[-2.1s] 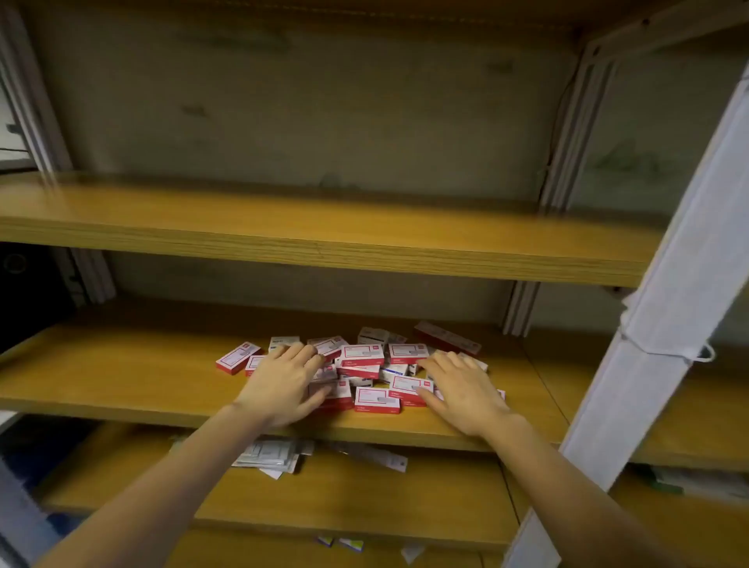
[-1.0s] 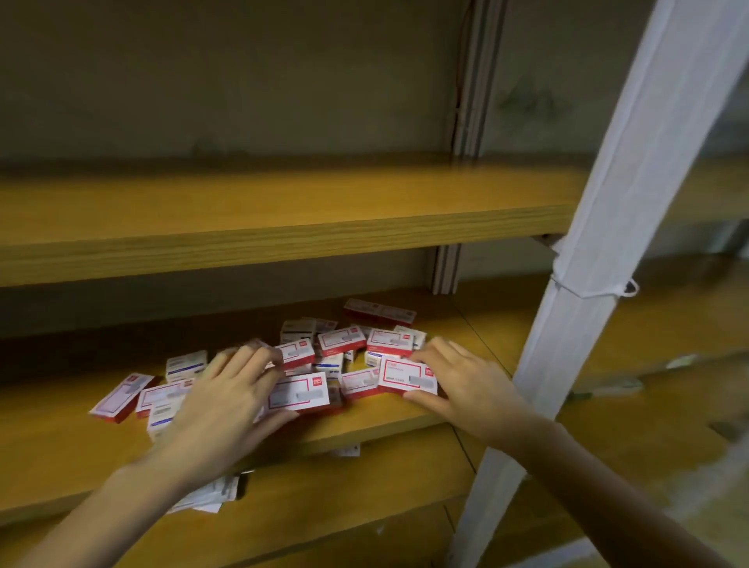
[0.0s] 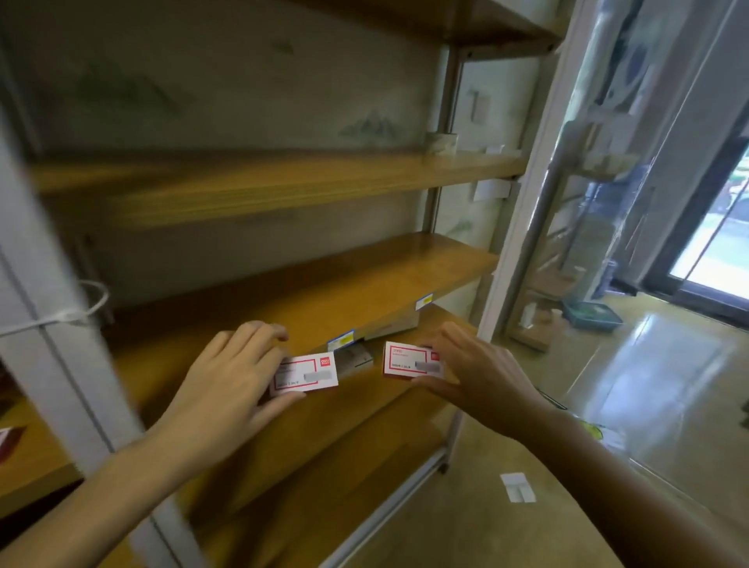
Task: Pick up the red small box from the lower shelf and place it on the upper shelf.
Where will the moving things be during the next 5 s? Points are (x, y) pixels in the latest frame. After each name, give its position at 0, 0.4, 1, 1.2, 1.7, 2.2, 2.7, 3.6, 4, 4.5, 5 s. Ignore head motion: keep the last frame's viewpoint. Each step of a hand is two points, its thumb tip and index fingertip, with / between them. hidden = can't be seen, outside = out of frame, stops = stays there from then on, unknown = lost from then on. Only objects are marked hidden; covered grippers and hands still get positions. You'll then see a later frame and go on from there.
red and white small box: (304, 374) (374, 298) (392, 279) (402, 276) (421, 275) (432, 274) stops
red and white small box: (413, 361) (445, 300) (427, 275) (432, 273) (442, 271) (448, 265) stops
left hand: (310, 384)/(278, 377) (383, 310)/(366, 290) (403, 279)/(385, 269) (413, 275)/(392, 272) (430, 279)/(412, 275) (441, 265)/(417, 264) (369, 310)/(338, 327) outside outside outside outside
right hand: (408, 380)/(411, 343) (445, 306)/(440, 281) (434, 269)/(423, 258) (440, 266)/(427, 257) (454, 263)/(439, 252) (452, 251)/(437, 242) (389, 287)/(368, 282) outside outside outside outside

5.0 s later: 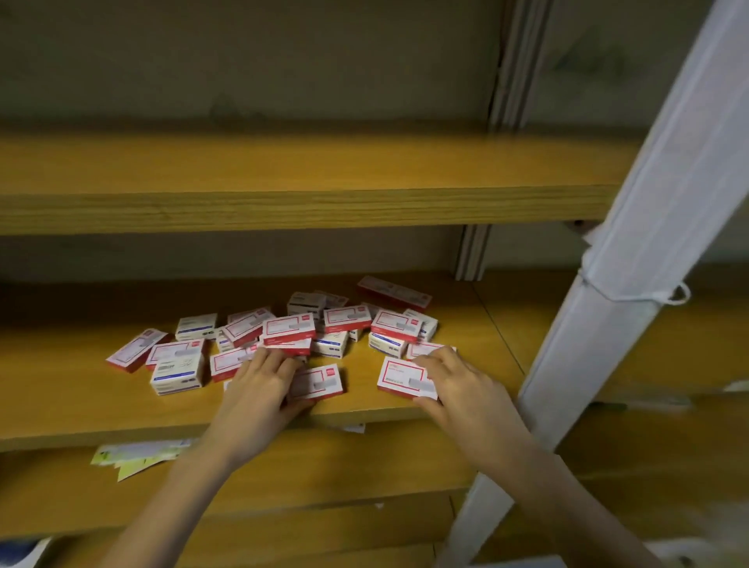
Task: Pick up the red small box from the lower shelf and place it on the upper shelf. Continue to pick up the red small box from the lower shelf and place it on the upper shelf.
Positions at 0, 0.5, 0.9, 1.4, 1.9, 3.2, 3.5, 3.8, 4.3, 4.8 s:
red and white small box: (314, 383) (483, 401) outside outside outside outside stops
red and white small box: (407, 378) (608, 436) outside outside outside outside stops
left hand: (317, 392)/(310, 353) (468, 438)/(472, 386) outside outside outside outside outside outside outside (275, 430)/(254, 403)
right hand: (406, 388)/(407, 337) (615, 462)/(616, 401) outside outside outside outside outside outside (588, 528)/(540, 491) (322, 365)/(307, 331)

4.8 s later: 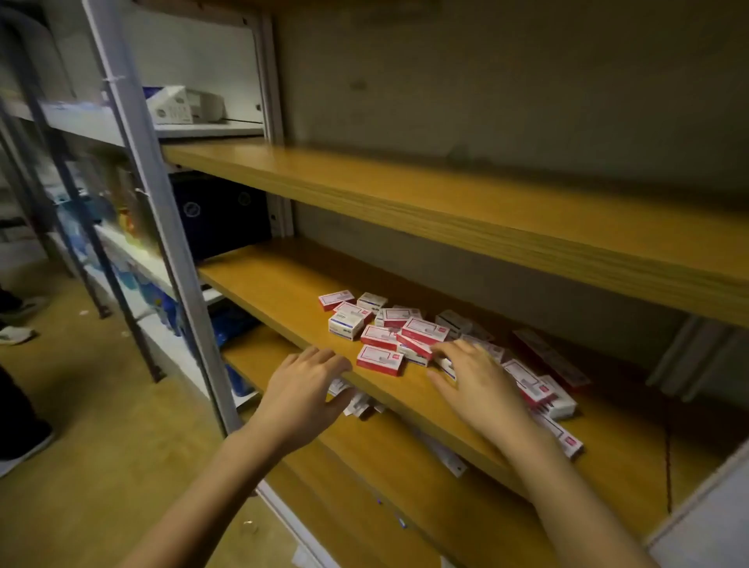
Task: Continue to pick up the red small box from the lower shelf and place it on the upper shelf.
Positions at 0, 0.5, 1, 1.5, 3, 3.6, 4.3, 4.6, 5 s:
red and white small box: (417, 344) (417, 344) (422, 341) (489, 404) hidden hidden hidden hidden hidden
red and white small box: (424, 331) (424, 325) (472, 348) (592, 500) hidden hidden hidden hidden hidden
left hand: (364, 382)/(363, 358) (388, 326)/(397, 308) (421, 346)/(439, 325) (487, 424)/(519, 390) unknown
right hand: (423, 364)/(427, 334) (424, 331)/(440, 308) (469, 353)/(499, 334) (570, 516)/(627, 486) unknown

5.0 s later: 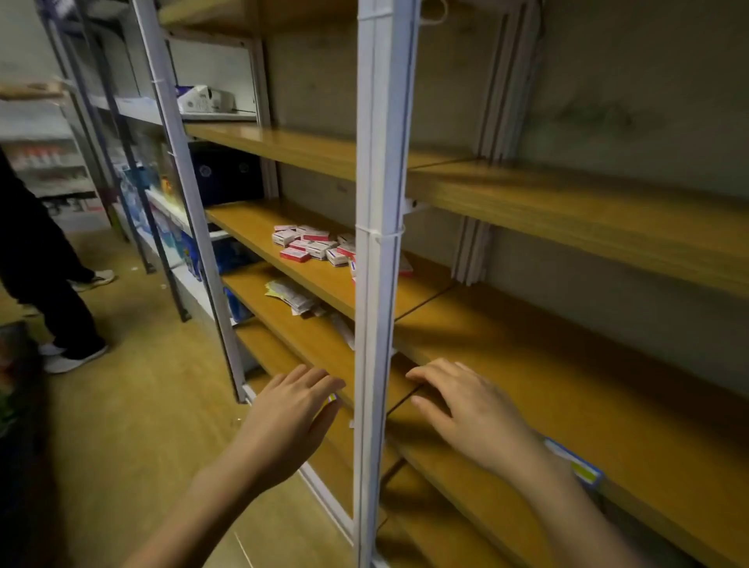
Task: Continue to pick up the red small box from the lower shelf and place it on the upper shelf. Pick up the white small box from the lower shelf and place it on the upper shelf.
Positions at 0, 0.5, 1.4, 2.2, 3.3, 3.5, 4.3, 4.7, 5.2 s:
red and white small box: (364, 261) (364, 261) (364, 261) (357, 254) (413, 436) (539, 491) outside outside outside
red and white small box: (365, 284) (365, 284) (358, 278) (351, 278) outside outside outside outside outside
left hand: (343, 399)/(351, 381) (252, 315)/(264, 304) (334, 245)/(343, 238) (353, 257)/(371, 248) (400, 451)/(449, 439) (523, 508)/(586, 490) outside outside outside
right hand: (405, 392)/(396, 361) (292, 309)/(293, 293) (348, 278)/(369, 262) (343, 276)/(366, 268) outside outside outside outside outside

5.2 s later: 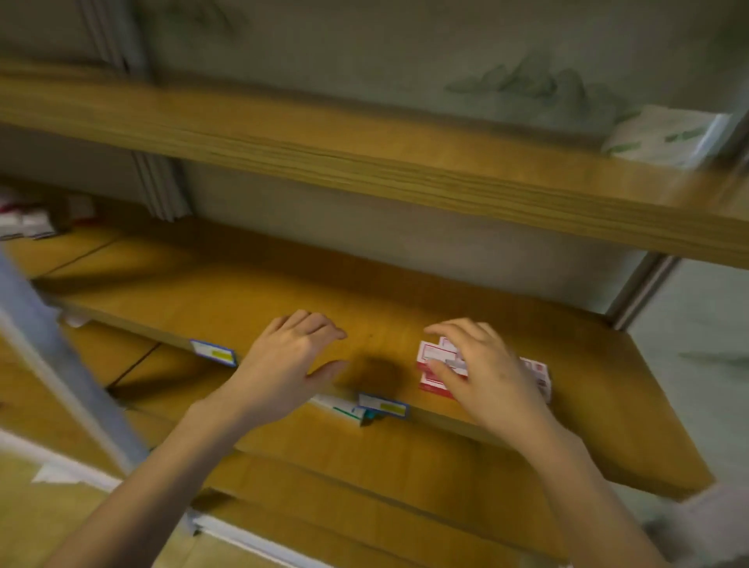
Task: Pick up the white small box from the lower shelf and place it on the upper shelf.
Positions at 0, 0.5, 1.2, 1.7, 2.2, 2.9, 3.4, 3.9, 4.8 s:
red and white small box: outside outside outside outside outside outside outside outside (213, 293)
white small box with blue stripe: outside outside outside outside outside outside outside outside (168, 285)
left hand: (349, 358)/(351, 329) (4, 369)/(19, 338) outside outside outside outside outside outside (169, 290)/(189, 260)
right hand: (420, 355)/(416, 319) (68, 352)/(66, 315) outside outside outside/(15, 183) outside outside outside (215, 309)/(241, 277)

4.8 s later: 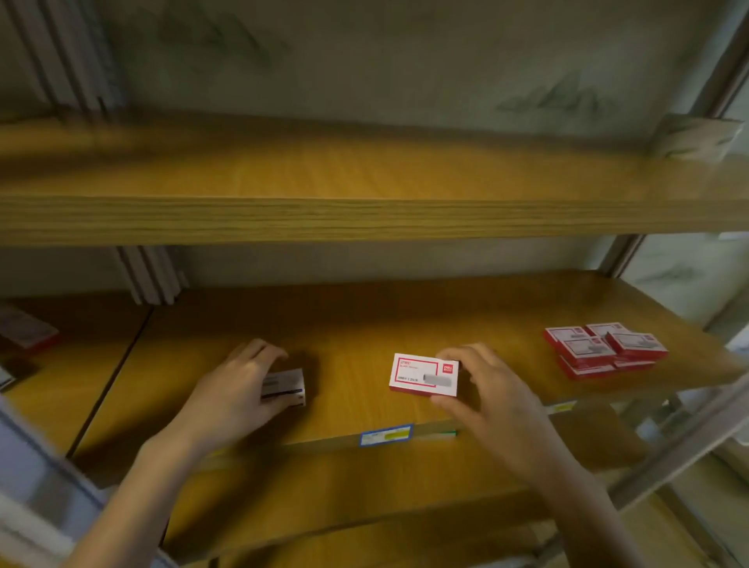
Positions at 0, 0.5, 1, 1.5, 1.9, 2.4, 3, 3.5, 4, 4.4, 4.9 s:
red and white small box: (424, 375) (549, 346) (610, 337) (650, 334) hidden hidden hidden hidden hidden hidden hidden
left hand: (300, 392)/(295, 348) (439, 353)/(419, 319) (530, 362)/(502, 336) (492, 421)/(457, 397) outside outside outside outside outside outside outside
right hand: (429, 391)/(432, 345) (550, 359)/(542, 323) (604, 348)/(588, 316) (567, 358)/(540, 327) (359, 518)/(314, 478) outside outside outside outside outside outside

